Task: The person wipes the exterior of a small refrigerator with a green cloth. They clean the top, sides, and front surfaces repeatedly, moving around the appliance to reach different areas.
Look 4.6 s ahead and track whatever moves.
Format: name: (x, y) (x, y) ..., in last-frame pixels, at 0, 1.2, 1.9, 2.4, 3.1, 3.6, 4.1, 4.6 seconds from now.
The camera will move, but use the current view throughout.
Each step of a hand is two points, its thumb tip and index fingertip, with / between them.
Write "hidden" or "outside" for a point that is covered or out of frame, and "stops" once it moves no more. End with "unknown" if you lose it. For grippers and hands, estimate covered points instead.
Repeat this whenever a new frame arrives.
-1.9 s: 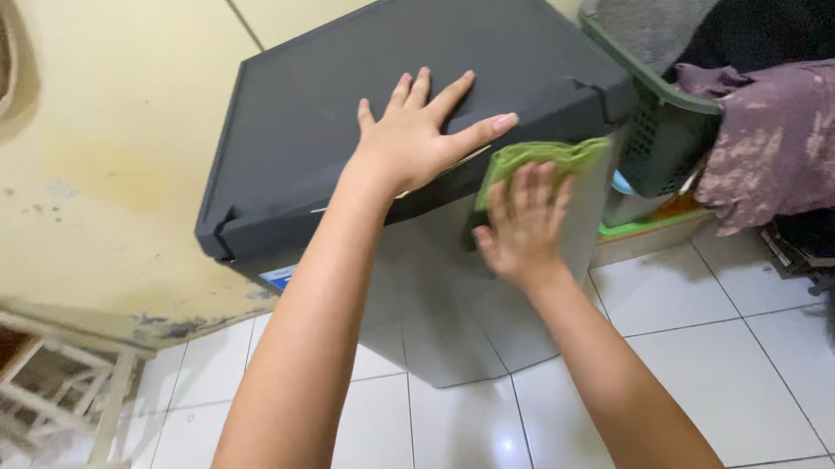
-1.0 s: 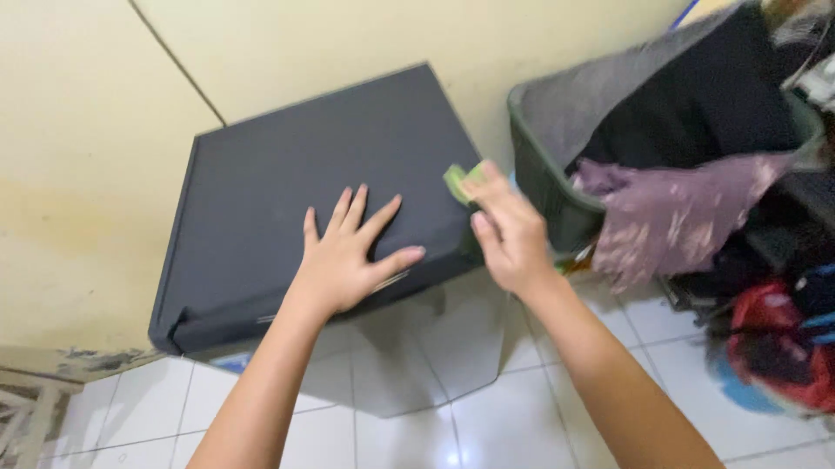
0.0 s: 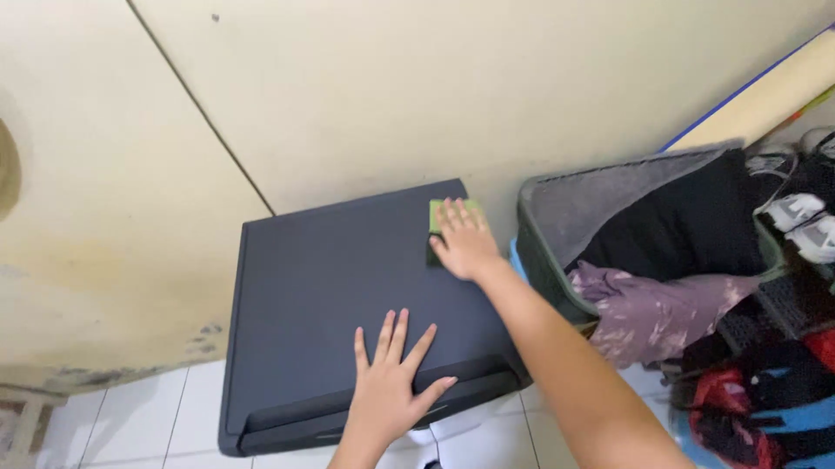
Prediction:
green cloth: (451, 228) (465, 198) (465, 226) (507, 289) (443, 252) (459, 226) (452, 234) (478, 262)
left hand: (452, 379)/(435, 327) (454, 193)/(437, 170) (453, 211)/(442, 198) (456, 210)/(453, 205) (463, 219)/(454, 194) (468, 219)/(458, 196) stops
right hand: (432, 239)/(438, 207) (465, 214)/(469, 179) (486, 264)/(473, 204) (517, 297)/(496, 270) (454, 281)/(448, 241) (467, 228)/(458, 210) (454, 236)/(454, 218) (479, 269)/(475, 242)

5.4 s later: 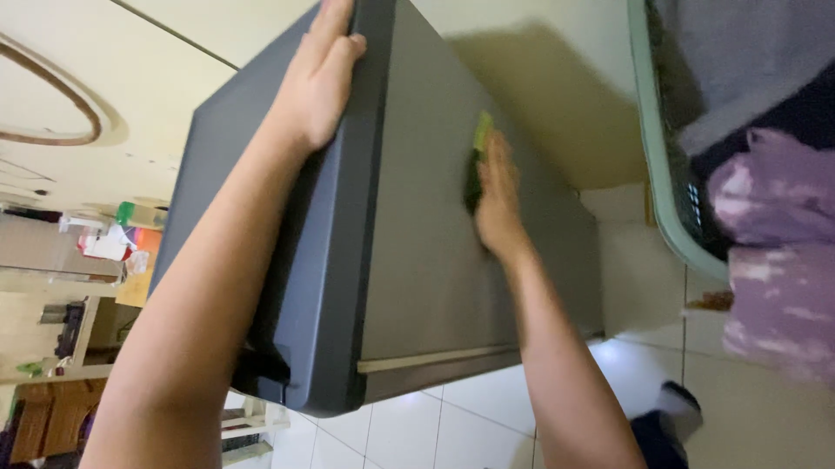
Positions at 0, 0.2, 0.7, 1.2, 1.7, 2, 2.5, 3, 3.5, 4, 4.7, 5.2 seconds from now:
green cloth: (480, 159) (499, 223) (498, 211) (436, 238) (404, 317) (428, 209) (314, 165) (286, 74) (304, 50) (187, 219) (233, 80) (173, 161)
left hand: (360, 40)/outside (354, 30)/outside (369, 28)/outside (369, 31)/outside (362, 26)/outside (337, 34)/outside (283, 38)/(304, 44) (256, 113)/(258, 75) (181, 122)/(192, 79) (154, 126)/(178, 81) (187, 127)/(203, 96) (188, 128)/(203, 92)
right hand: (488, 170)/(492, 137) (508, 264)/(513, 201) (507, 240)/(510, 193) (435, 257)/(439, 188) (401, 340)/(414, 269) (424, 221)/(440, 158) (312, 199)/(332, 125) (298, 111)/(262, 58) (301, 87)/(299, 51) (174, 258)/(197, 227) (228, 109)/(226, 67) (173, 189)/(179, 167)

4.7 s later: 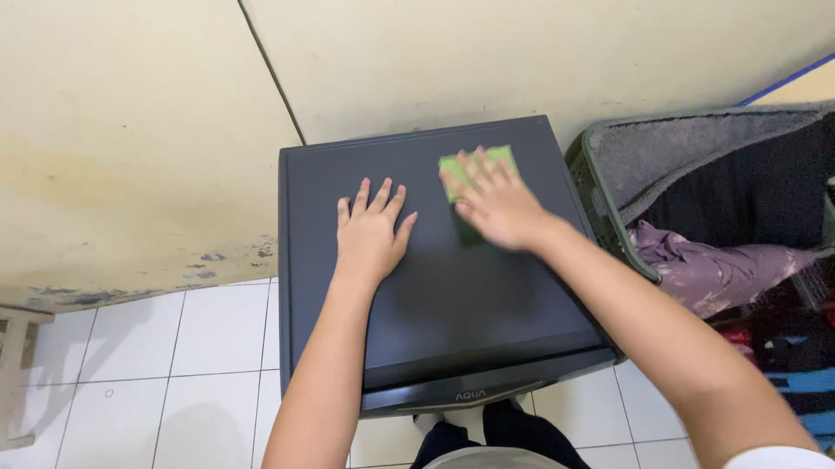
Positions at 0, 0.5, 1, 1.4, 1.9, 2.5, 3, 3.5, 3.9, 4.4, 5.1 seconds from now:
green cloth: (480, 189) (487, 243) (459, 251) (485, 225) (490, 308) (456, 248) (386, 170) (460, 302) (424, 200) (397, 214) (432, 302)
left hand: (414, 217)/(403, 191) (416, 218)/(400, 188) (399, 211)/(401, 195) (399, 211)/(402, 195) (386, 205)/(390, 194) (480, 265)/(486, 229) (416, 183)/(411, 145) (470, 347)/(503, 309) (450, 235)/(462, 191) (425, 249)/(436, 210) (451, 353)/(478, 313)
right hand: (459, 206)/(443, 176) (487, 263)/(467, 248) (449, 285)/(425, 257) (484, 245)/(460, 226) (507, 351)/(464, 353) (474, 233)/(450, 196) (530, 219)/(521, 201) (530, 216)/(521, 196) (526, 218)/(519, 196) (523, 218)/(519, 196) (520, 221)/(519, 200)

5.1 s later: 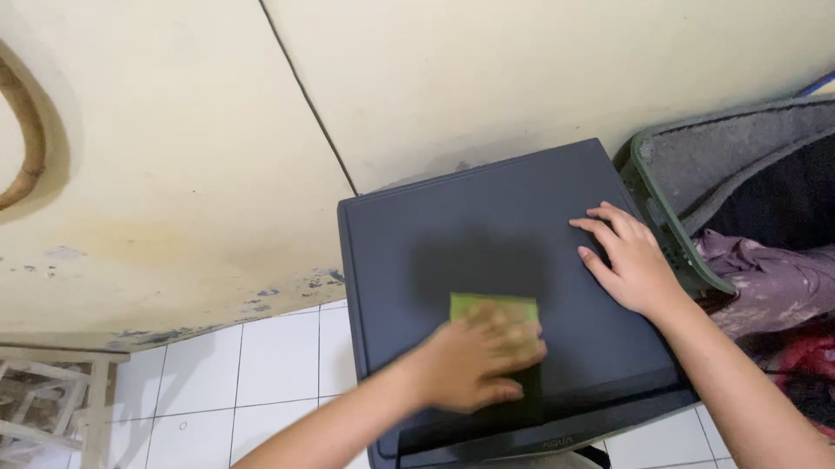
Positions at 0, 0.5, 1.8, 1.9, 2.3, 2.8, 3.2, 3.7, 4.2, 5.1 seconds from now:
green cloth: (496, 341) (469, 302) (404, 225) (404, 221) (420, 387) (396, 245) (421, 351) (397, 252) (377, 329) (354, 400)
left hand: (523, 397)/(546, 352) (498, 349)/(522, 311) (437, 250)/(438, 206) (434, 245)/(440, 205) (443, 434)/(470, 390) (428, 267)/(433, 225) (448, 398)/(468, 351) (435, 275)/(434, 230) (380, 344)/(376, 305) (357, 430)/(359, 371)
right hand: (579, 248)/(575, 225) (582, 251)/(581, 227) (588, 249)/(588, 222) (589, 244)/(588, 219) (588, 252)/(584, 222) (594, 247)/(596, 222) (590, 249)/(591, 226) (591, 228)/(588, 209) (525, 291)/(511, 255) (394, 329)/(395, 289)

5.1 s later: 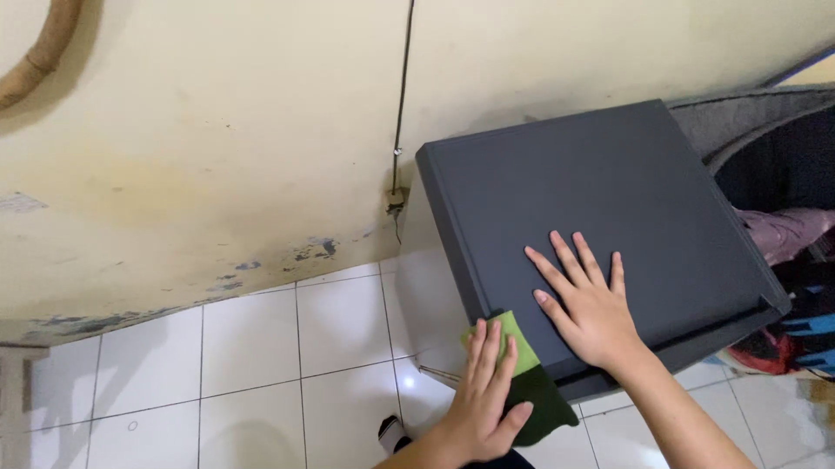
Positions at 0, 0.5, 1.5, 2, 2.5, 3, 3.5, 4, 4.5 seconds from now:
green cloth: (514, 371) (479, 296) (551, 341) (499, 269) (458, 210) (495, 342) (470, 220) (452, 241) (497, 349)
left hand: (528, 402)/(512, 339) (474, 306)/(461, 262) (569, 370)/(565, 345) (516, 296)/(487, 238) (477, 223)/(438, 180) (507, 366)/(508, 343) (494, 237)/(458, 192) (461, 252)/(447, 215) (525, 379)/(510, 341)
right hand: (538, 293)/(529, 250) (529, 267)/(517, 229) (500, 226)/(504, 187) (505, 224)/(508, 187) (499, 226)/(502, 189) (498, 227)/(498, 189) stops

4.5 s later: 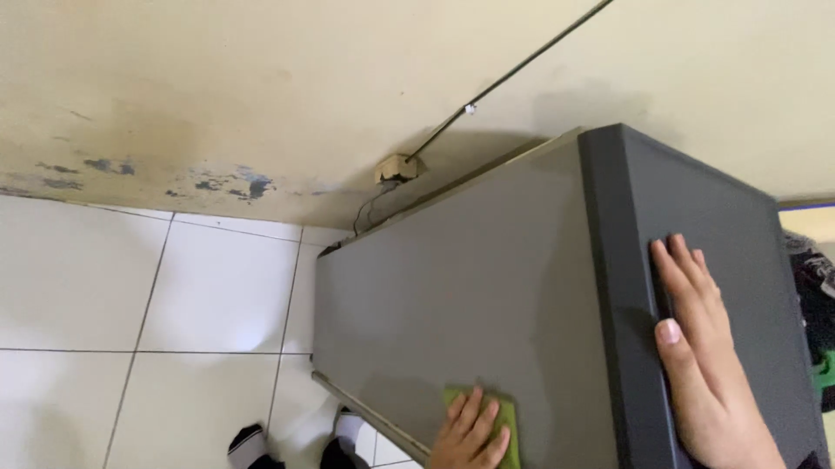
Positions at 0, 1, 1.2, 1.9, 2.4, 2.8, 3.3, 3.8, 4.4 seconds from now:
green cloth: (483, 430) (491, 316) (455, 219) outside (704, 462) outside (741, 400) outside outside
left hand: outside/(508, 428) (491, 343)/(499, 285) (460, 227)/(450, 178) outside/(619, 438) outside/(734, 401) (748, 425)/(755, 405) (712, 343)/(704, 295) (679, 420)/(696, 375) (703, 444)/(689, 373)
right hand: (669, 326)/(663, 253) (671, 331)/(665, 252) (671, 328)/(666, 249) (747, 352)/(766, 280) outside outside (734, 404)/(739, 385) outside outside

